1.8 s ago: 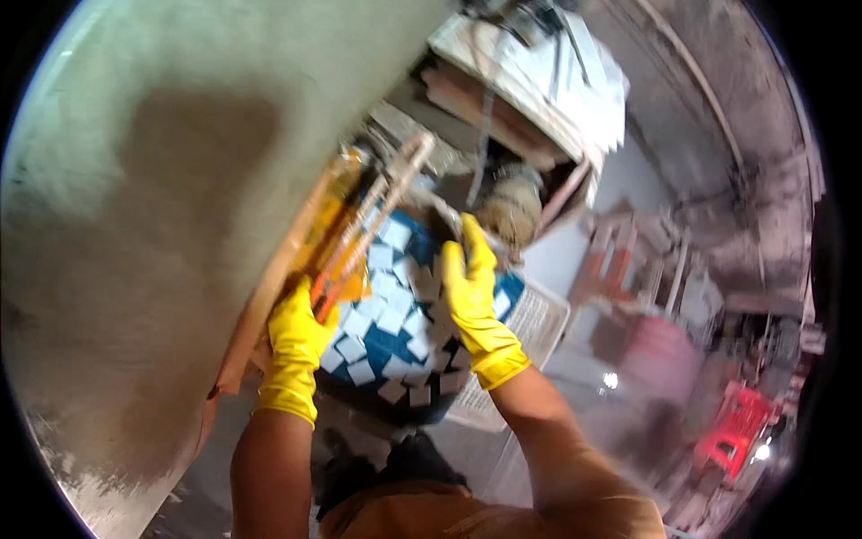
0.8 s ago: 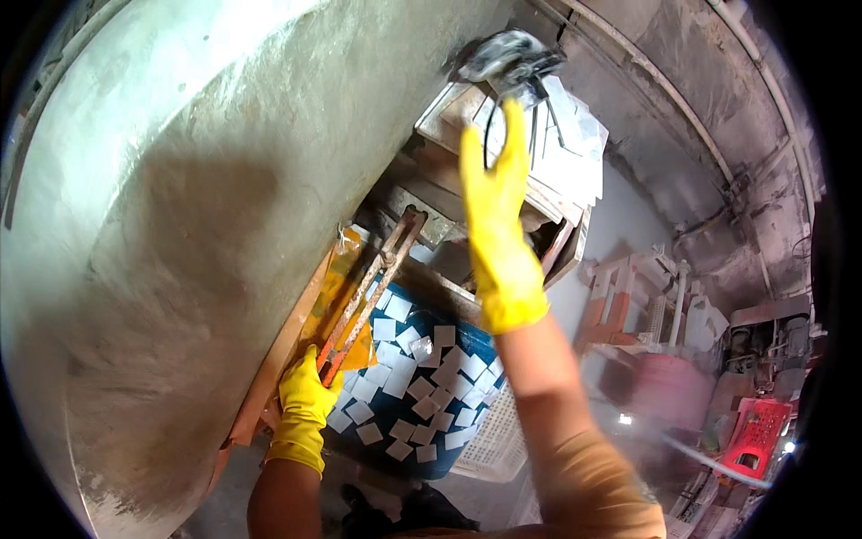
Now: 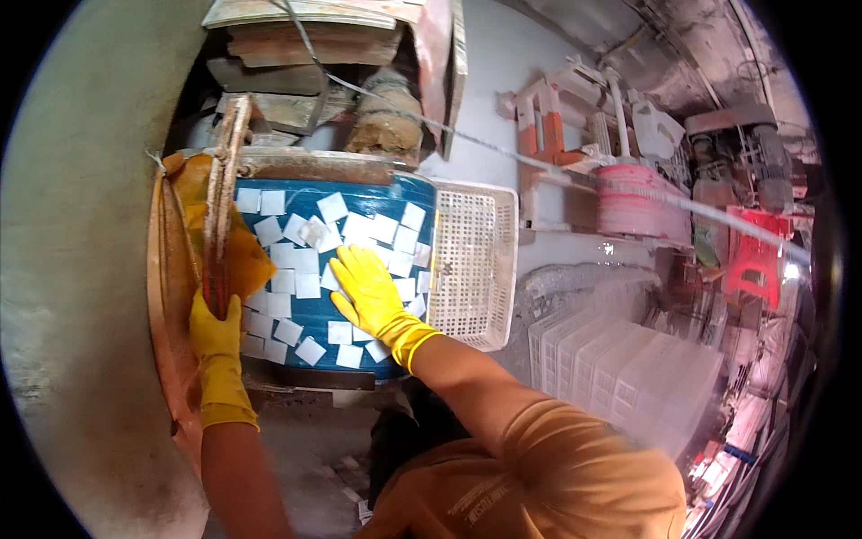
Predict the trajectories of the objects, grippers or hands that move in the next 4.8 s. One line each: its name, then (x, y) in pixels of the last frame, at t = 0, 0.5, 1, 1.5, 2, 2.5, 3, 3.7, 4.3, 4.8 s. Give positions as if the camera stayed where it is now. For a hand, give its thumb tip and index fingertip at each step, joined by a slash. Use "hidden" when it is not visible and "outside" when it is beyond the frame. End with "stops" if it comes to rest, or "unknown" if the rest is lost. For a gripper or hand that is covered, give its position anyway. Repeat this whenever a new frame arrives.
left hand: (233, 298)/(205, 283) (269, 363)/(231, 335) (289, 496)/(279, 493) (287, 520)/(285, 518) (216, 520)/(217, 519) (152, 490)/(153, 489) (76, 445)/(76, 438) (78, 438)/(81, 439) (39, 406)/(41, 407) (40, 392)/(44, 396)
right hand: (338, 295)/(336, 261) (344, 293)/(345, 258) (434, 408)/(445, 391) (161, 498)/(142, 486) (70, 414)/(55, 390) (52, 398)/(59, 393) (34, 376)/(37, 374) unknown

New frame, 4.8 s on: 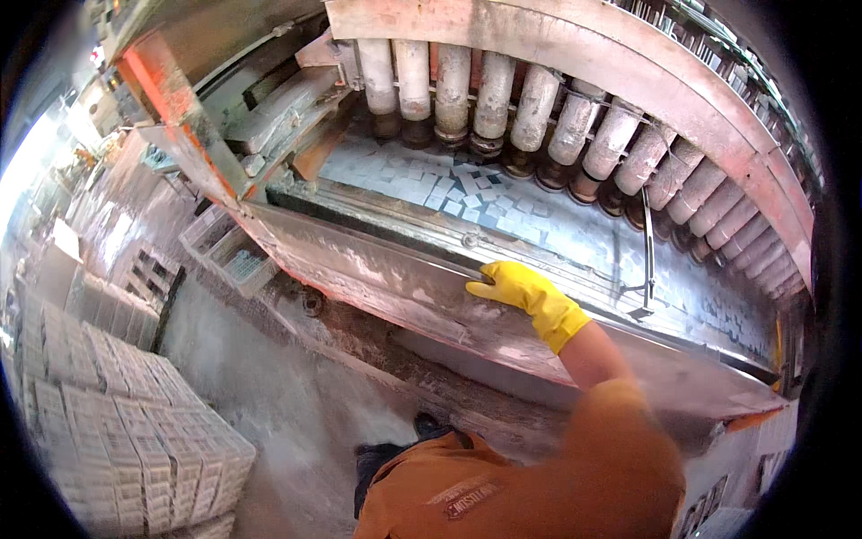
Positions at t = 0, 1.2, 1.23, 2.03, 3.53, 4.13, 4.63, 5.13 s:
left hand: (354, 499)/(351, 504) (297, 178)/(287, 173) (297, 178)/(286, 173) (302, 166)/(291, 166) (295, 175)/(286, 173) (293, 180)/(284, 177) (293, 187)/(284, 184) (292, 191)/(284, 187)
right hand: (472, 288)/(485, 278) (584, 245)/(591, 252) (584, 245)/(592, 253) (586, 224)/(596, 237) (586, 247)/(597, 257) (582, 253)/(590, 267) (584, 270)/(591, 283) (585, 279)/(595, 292)

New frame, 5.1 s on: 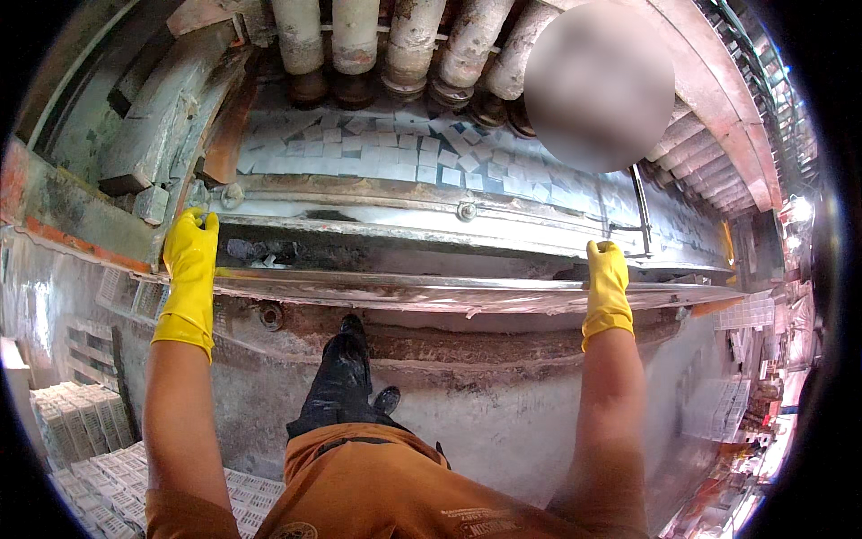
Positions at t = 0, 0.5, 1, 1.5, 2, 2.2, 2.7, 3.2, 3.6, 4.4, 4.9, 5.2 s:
left hand: (211, 216)/(198, 213) (211, 218)/(195, 214) (212, 213)/(196, 210) (210, 206)/(194, 206) (207, 203)/(190, 201) (207, 197)/(191, 196) (205, 185)/(191, 187) (205, 176)/(189, 178) (208, 176)/(193, 178) (207, 197)/(192, 196) (210, 203)/(194, 201) (211, 208)/(194, 206)
right hand: (591, 242)/(598, 250) (590, 245)/(595, 252) (594, 237)/(599, 246) (589, 231)/(596, 241) (588, 222)/(594, 231) (589, 216)/(597, 222) (586, 201)/(594, 207) (581, 189)/(591, 195) (586, 192)/(596, 200) (588, 215)/(595, 221) (591, 225)/(598, 232) (592, 233)/(598, 241)

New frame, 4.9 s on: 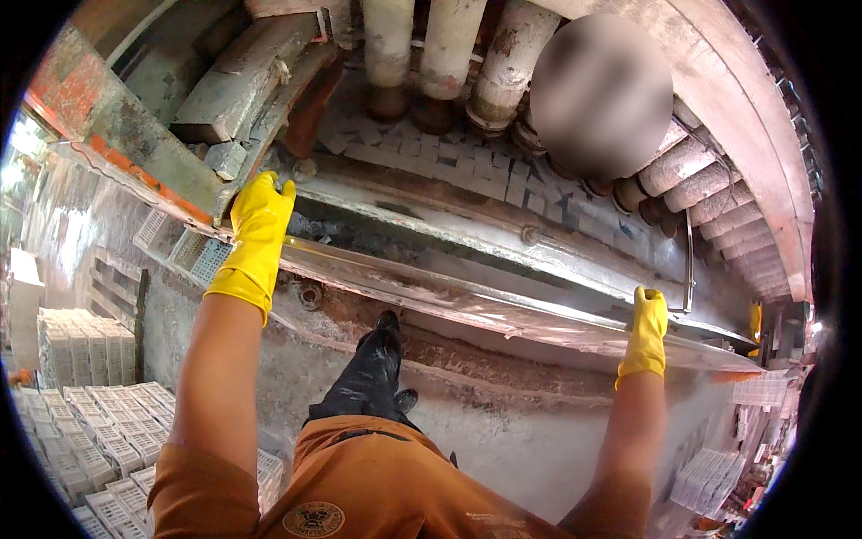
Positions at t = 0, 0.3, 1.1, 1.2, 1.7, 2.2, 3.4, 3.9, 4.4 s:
left hand: (290, 183)/(271, 177) (289, 189)/(270, 182) (288, 197)/(270, 189) (288, 196)/(271, 188) (287, 188)/(269, 182) (286, 181)/(268, 174) (293, 165)/(276, 164) (301, 182)/(291, 186) (299, 188)/(290, 191)
right hand: (640, 286)/(644, 294) (638, 294)/(641, 301) (637, 306)/(638, 314) (637, 306)/(638, 314) (639, 294)/(641, 301) (639, 281)/(642, 289) (641, 255)/(647, 263) (641, 310)/(645, 294) (647, 303)/(652, 298)

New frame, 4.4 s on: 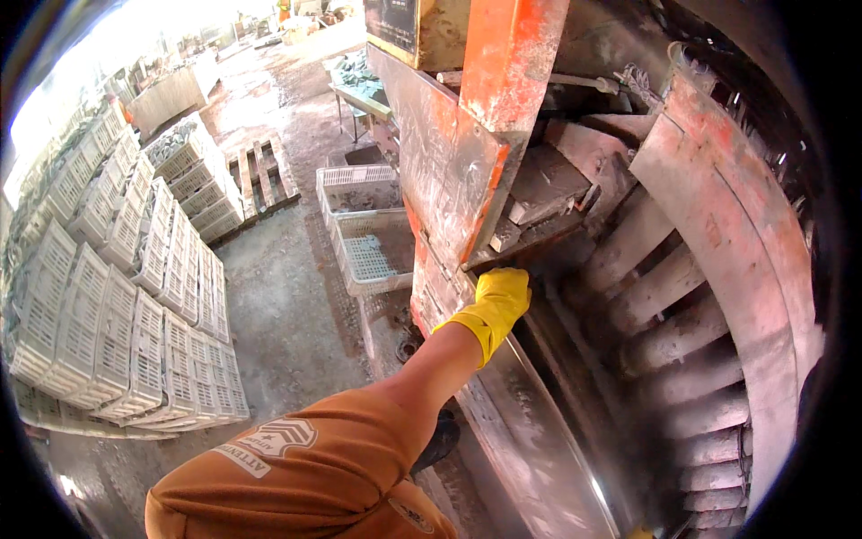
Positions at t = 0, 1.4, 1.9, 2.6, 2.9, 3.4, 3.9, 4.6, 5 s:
left hand: (529, 289)/(518, 284) (526, 286)/(516, 281) (521, 286)/(508, 277) (514, 284)/(502, 274) (517, 282)/(508, 265) (525, 287)/(514, 285) stops
right hand: (639, 526)/(643, 525) (638, 521)/(631, 533) (638, 522)/(633, 528) (637, 516)/(632, 524) (643, 514)/(639, 524) (638, 527)/(641, 532) (649, 502)/(652, 511) (647, 501)/(648, 511) (644, 507)/(643, 517)

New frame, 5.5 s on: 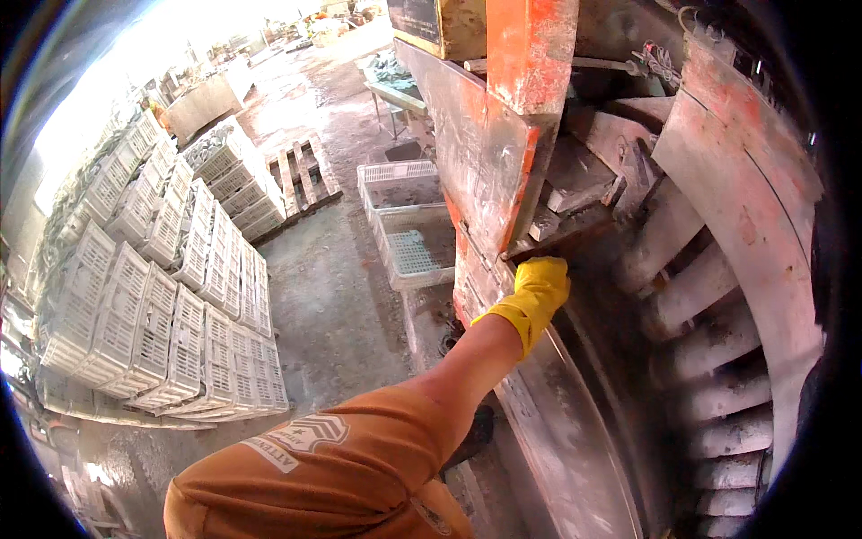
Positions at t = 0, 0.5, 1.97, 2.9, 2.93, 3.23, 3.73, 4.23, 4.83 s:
left hand: (569, 279)/(558, 274) (568, 279)/(558, 272) (567, 277)/(555, 272) (554, 273)/(543, 255) (555, 273)/(544, 254) (556, 267)/(544, 251) (562, 263)/(550, 246) (569, 259)/(556, 244) (583, 251)/(568, 242)
right hand: (669, 518)/(665, 531) (667, 522)/(660, 535) (665, 526)/(661, 536) (665, 525)/(659, 534) (665, 525)/(659, 533) (674, 515)/(667, 524) (681, 509)/(674, 518) (691, 499)/(683, 508) (704, 484)/(698, 492)

